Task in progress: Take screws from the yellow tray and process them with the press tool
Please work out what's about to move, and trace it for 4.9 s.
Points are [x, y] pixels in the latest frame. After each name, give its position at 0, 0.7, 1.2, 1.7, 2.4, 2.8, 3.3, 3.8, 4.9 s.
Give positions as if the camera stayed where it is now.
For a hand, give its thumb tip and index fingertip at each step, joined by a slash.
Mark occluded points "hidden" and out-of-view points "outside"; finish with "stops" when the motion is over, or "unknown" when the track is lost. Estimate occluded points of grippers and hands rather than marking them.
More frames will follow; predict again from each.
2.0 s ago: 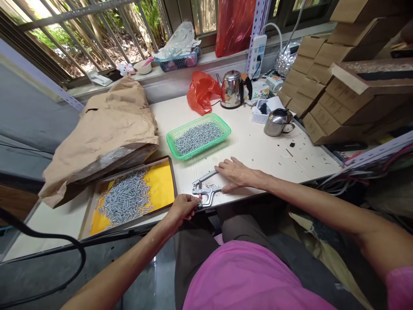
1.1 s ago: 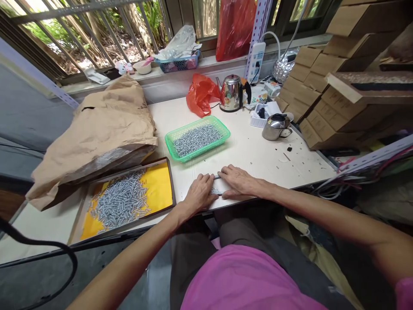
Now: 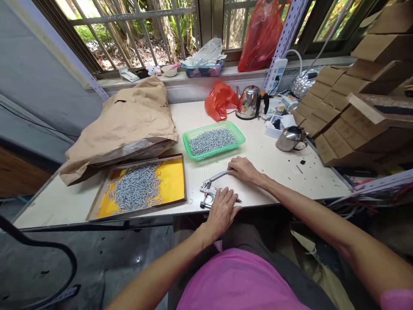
silver hand press pliers: [213, 189] [218, 189] [216, 194] [214, 195] [209, 197] [208, 198] [214, 190] [221, 189] [219, 191]
small silver screw: hidden hidden hidden hidden hidden hidden [203, 196] [212, 198] [212, 201]
left hand: [240, 207]/[240, 196] [244, 221]/[242, 200] [133, 178]/[135, 180] [156, 185]/[159, 186] [155, 184]/[159, 184] [153, 187]/[157, 185] [205, 193]/[204, 197] [215, 195]/[209, 205] [214, 201]/[209, 206]
right hand: [229, 173]/[231, 173] [188, 189]/[188, 191] [212, 140]/[209, 136] [228, 190]/[223, 192] [160, 234]/[146, 233] [217, 199]/[211, 196] [228, 194]/[226, 195] [233, 191]/[231, 193] [236, 192]/[233, 194]

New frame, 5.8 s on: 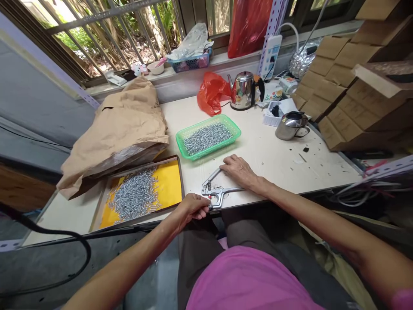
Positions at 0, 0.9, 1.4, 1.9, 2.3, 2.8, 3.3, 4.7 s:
silver hand press pliers: [216, 189] [216, 189] [227, 184] [229, 183] [217, 182] [212, 191] [219, 188] [216, 186]
left hand: [216, 202]/[210, 207] [210, 201]/[208, 208] [225, 193]/[226, 175] [229, 186]/[226, 184] [233, 194]/[234, 183] [251, 210]/[247, 194] [251, 215]/[248, 192] [208, 193]/[204, 200]
right hand: [225, 171]/[222, 170] [228, 193]/[222, 178] [233, 193]/[226, 172] [231, 185]/[233, 183] [232, 176]/[230, 172] [211, 186]/[210, 186] [185, 192]/[186, 194] [235, 190]/[234, 191]

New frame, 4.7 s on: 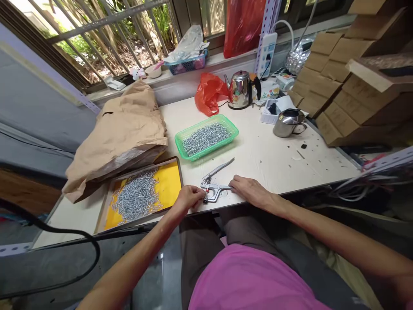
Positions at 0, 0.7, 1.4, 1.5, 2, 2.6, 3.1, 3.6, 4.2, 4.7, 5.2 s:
silver hand press pliers: [216, 185] [216, 185] [214, 190] [215, 188] [216, 188] [224, 182] [226, 180] [213, 185] [208, 189] stops
left hand: [207, 192]/[204, 199] [214, 198]/[204, 202] [216, 202]/[207, 206] [215, 201]/[207, 206] [214, 200]/[207, 207] [224, 194]/[223, 177] [226, 185]/[222, 185] [231, 194]/[232, 184] [247, 214]/[242, 194] [238, 202]/[236, 189] [153, 188]/[158, 189]
right hand: [234, 189]/[233, 190] [234, 189]/[234, 191] [227, 194]/[219, 170] [228, 194]/[220, 170] [228, 193]/[226, 179] [230, 193]/[225, 177] [228, 184]/[230, 183] [228, 176]/[224, 171] [205, 199]/[209, 203] [183, 150]/[180, 148] [197, 159]/[195, 159]

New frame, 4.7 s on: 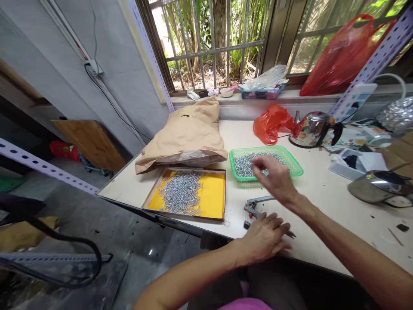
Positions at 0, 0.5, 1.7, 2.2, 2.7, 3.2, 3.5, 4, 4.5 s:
silver hand press pliers: [259, 212] [262, 215] [262, 215] [262, 215] [262, 215] [262, 215] [262, 213] [265, 208] [269, 209]
small silver screw: hidden hidden [205, 197] [204, 195] [203, 202] [207, 201] [241, 210] [252, 209] [255, 213]
left hand: [292, 248]/[290, 230] [199, 186]/[200, 189] [211, 199]/[205, 199] [209, 200]/[206, 198] [207, 205]/[202, 203] [210, 203]/[208, 201] [244, 211]/[240, 210] [258, 209]/[251, 210] [262, 216]/[251, 217]
right hand: [254, 166]/[249, 163] [257, 179]/[253, 179] [207, 193]/[206, 196] [204, 194]/[204, 195] [205, 199]/[204, 203] [226, 196]/[221, 196] [274, 222]/[271, 220] [281, 221]/[277, 224] [286, 223]/[281, 223]

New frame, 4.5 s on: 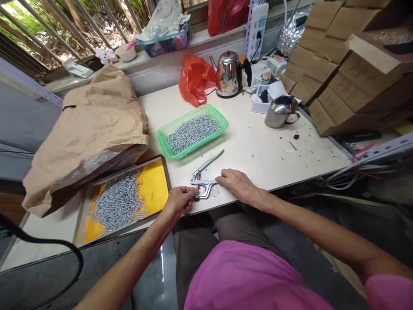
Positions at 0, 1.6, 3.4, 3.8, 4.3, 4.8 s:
silver hand press pliers: [206, 180] [206, 188] [204, 186] [205, 183] [205, 191] [205, 185]
small silver screw: [197, 189] [201, 202] hidden hidden hidden hidden
left hand: [202, 189]/[197, 194] [206, 199]/[197, 210] [240, 208]/[234, 191] [240, 211]/[233, 189] [167, 197]/[171, 195] [149, 200]/[153, 200]
right hand: [225, 182]/[222, 185] [222, 187]/[220, 172] unknown

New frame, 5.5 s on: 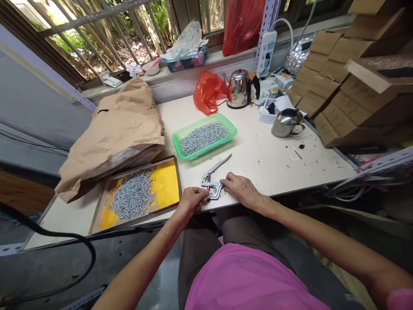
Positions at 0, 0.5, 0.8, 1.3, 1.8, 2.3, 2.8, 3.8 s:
silver hand press pliers: [214, 183] [214, 184] [214, 187] [214, 188] [223, 183] [226, 181] [225, 177] [214, 186]
left hand: [212, 190]/[206, 197] [215, 197]/[207, 201] [216, 199]/[209, 204] [217, 199]/[209, 205] [223, 193]/[221, 179] [228, 186]/[225, 179] [227, 186]/[228, 177] [247, 208]/[243, 188]
right hand: [227, 187]/[223, 186] [230, 186]/[225, 187] [227, 192]/[216, 167] [228, 192]/[224, 173] [229, 190]/[226, 177] [233, 183]/[233, 178] [232, 184]/[230, 173] [191, 185]/[191, 188]

